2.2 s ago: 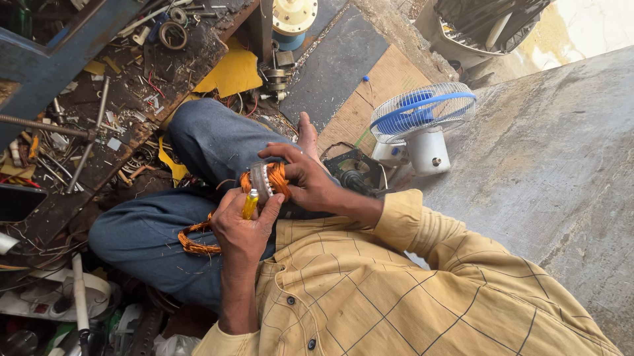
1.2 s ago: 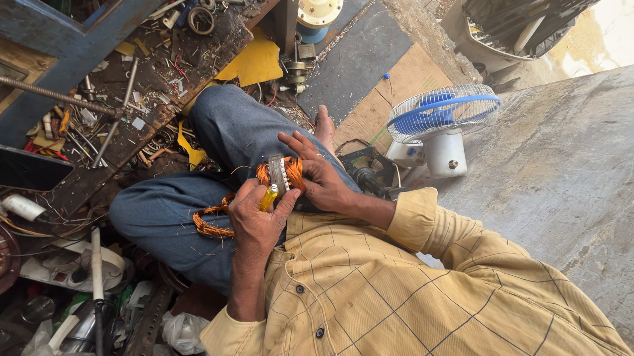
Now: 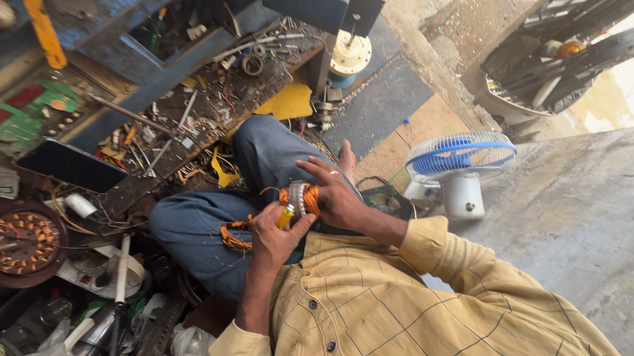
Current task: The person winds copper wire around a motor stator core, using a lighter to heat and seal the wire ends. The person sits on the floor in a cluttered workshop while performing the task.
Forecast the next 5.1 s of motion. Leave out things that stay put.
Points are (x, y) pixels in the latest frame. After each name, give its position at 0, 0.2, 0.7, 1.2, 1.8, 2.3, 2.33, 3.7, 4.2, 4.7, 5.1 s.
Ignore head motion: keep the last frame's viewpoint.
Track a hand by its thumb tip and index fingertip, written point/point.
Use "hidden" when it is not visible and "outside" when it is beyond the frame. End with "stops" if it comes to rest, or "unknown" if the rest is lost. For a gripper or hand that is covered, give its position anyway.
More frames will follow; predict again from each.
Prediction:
yellow-handled screwdriver: (285, 217) (260, 216) (276, 197) (286, 200) (284, 207) (282, 208) (282, 209) (289, 207) (300, 206) stops
left hand: (314, 216)/(296, 213) (276, 209)/(286, 210) (292, 205)/(292, 201) (300, 204)/(301, 200) (296, 206)/(294, 198) (288, 207)/(288, 200) (288, 207)/(288, 200) (309, 229)/(292, 183) (316, 229)/(303, 176) stops
right hand: (311, 208)/(303, 197) (316, 207)/(306, 194) (312, 209)/(307, 194) (330, 212)/(315, 192) (309, 230)/(303, 194) (307, 233)/(302, 195) (306, 234)/(302, 195) (322, 207)/(314, 191) (321, 199)/(314, 194) (321, 204)/(311, 196) (313, 201)/(307, 193)

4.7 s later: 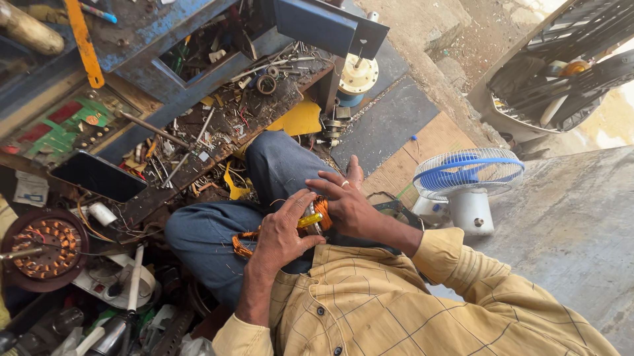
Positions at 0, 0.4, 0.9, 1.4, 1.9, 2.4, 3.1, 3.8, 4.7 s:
yellow-handled screwdriver: (309, 221) (308, 220) (307, 218) (308, 218) (313, 218) (293, 217) (285, 216) (297, 215) (317, 218)
left hand: (324, 243)/(313, 192) (326, 244)/(313, 192) (324, 243)/(311, 192) (324, 242)/(311, 193) (327, 240)/(312, 190) (322, 241)/(305, 193) (316, 242)/(298, 192) (324, 240)/(309, 192) (329, 240)/(319, 191)
right hand: (331, 221)/(322, 213) (324, 217)/(318, 210) (327, 220)/(320, 211) (327, 219)/(317, 205) (320, 215)/(315, 204) (324, 217)/(319, 209) (326, 214)/(322, 204) (324, 214)/(320, 206) (319, 216)/(316, 208)

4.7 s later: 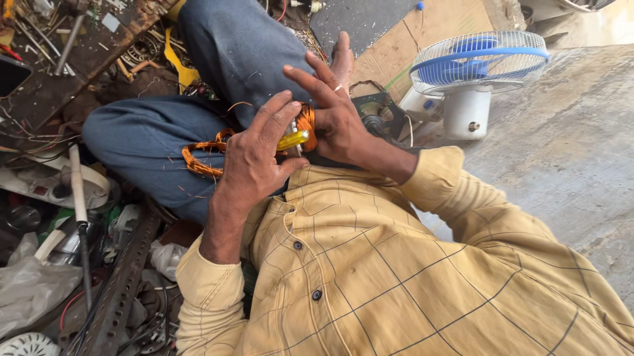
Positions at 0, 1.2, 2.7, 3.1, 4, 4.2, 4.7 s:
motor stator with copper windings: (300, 129) (295, 128) (290, 130) (296, 133) (300, 136) (299, 135) (294, 143)
yellow-handled screwdriver: (292, 140) (284, 140) (254, 132) (264, 134) (271, 127) (270, 135) (266, 143)
left hand: (308, 167)/(296, 104) (309, 168)/(292, 102) (280, 136)/(281, 136) (284, 137)/(286, 137) (290, 136)/(294, 138) (291, 136)/(290, 140) (290, 143)/(282, 142)
right hand: (296, 133)/(291, 123) (298, 132)/(294, 119) (310, 133)/(311, 121) (319, 134)/(323, 125) (316, 142)/(302, 127) (327, 165)/(310, 119) (305, 176)/(293, 111)

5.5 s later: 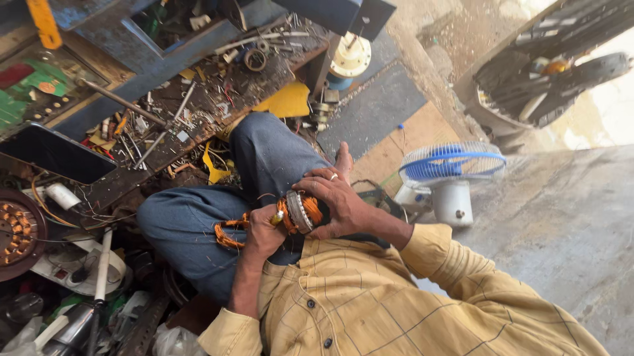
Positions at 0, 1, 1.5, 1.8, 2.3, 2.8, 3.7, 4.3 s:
motor stator with copper windings: (298, 213) (299, 216) (292, 216) (290, 214) (292, 217) (287, 222) (279, 201) (282, 197)
yellow-handled screwdriver: (277, 218) (279, 225) (272, 224) (267, 221) (271, 229) (262, 234) (253, 207) (260, 210)
left hand: (292, 217)/(289, 216) (296, 218)/(292, 215) (287, 219)/(284, 216) (280, 215)/(276, 209) (284, 225)/(283, 219) (274, 222)/(274, 221) (277, 201)/(271, 192) (285, 194)/(274, 186)
right hand: (313, 237)/(297, 186) (311, 240)/(290, 190) (307, 239)/(283, 191) (305, 238)/(283, 190) (304, 242)/(283, 193) (302, 244)/(279, 196) (298, 227)/(280, 174) (300, 219)/(283, 165)

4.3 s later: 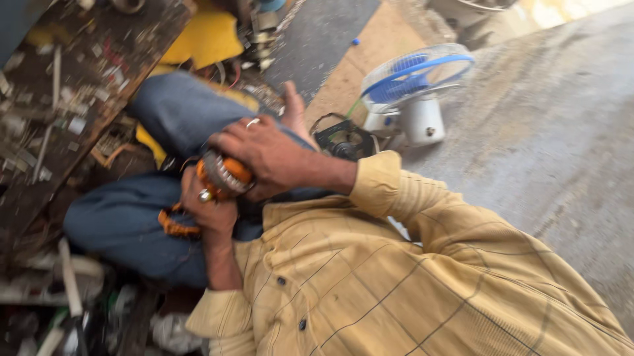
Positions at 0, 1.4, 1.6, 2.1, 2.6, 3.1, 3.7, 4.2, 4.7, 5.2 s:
motor stator with copper windings: (225, 175) (221, 167) (219, 166) (229, 165) (237, 161) (239, 158) (239, 160) (241, 162) (244, 163) (249, 163)
yellow-handled screwdriver: (205, 195) (191, 185) (193, 182) (229, 194) (239, 193) (246, 187) (245, 189) (250, 192) (254, 195) (260, 194)
left hand: (229, 169)/(214, 163) (231, 173)/(206, 157) (224, 172)/(209, 160) (253, 191)/(207, 151) (249, 189)/(217, 147) (243, 187)/(222, 144) (246, 186)/(218, 144) (236, 186)/(224, 146) (231, 180)/(226, 149) (235, 179)/(235, 148)
right hand: (253, 194)/(212, 139) (259, 163)/(236, 151) (251, 169)/(237, 153) (250, 166)/(245, 158) (257, 162)/(260, 161) (253, 158)/(258, 155) (252, 158)/(239, 156) (255, 162)/(245, 160) (269, 165)/(249, 155) (276, 174)/(258, 156)

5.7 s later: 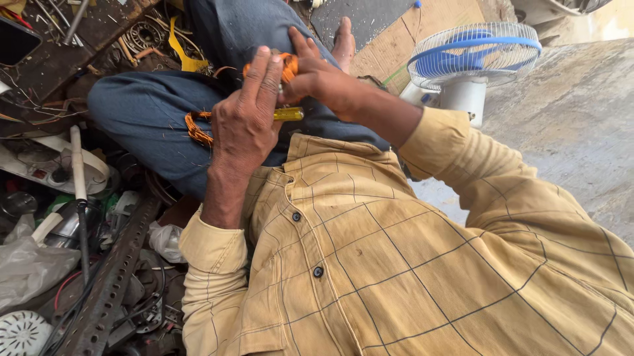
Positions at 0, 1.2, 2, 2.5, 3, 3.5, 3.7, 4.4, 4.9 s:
motor stator with copper windings: (279, 75) (277, 81) (276, 82) (277, 82) (266, 75) (272, 71) (270, 73) (271, 77) (275, 76)
yellow-handled screwdriver: (288, 115) (284, 114) (285, 117) (285, 117) (259, 102) (275, 104) (268, 105) (270, 105) (277, 106)
left hand: (271, 105)/(274, 55) (266, 98)/(268, 54) (269, 94)/(269, 59) (263, 95)/(270, 55) (278, 114)/(254, 46) (278, 108)/(258, 44) (277, 113)/(256, 44) (279, 117)/(261, 43) (280, 116)/(263, 48)
right hand: (289, 95)/(277, 79) (291, 92)/(279, 79) (311, 86)/(282, 87) (311, 79)/(272, 91) (291, 94)/(288, 88) (292, 75)/(290, 74) (291, 80)/(294, 80) (290, 88)/(285, 79) (278, 90)/(273, 64)

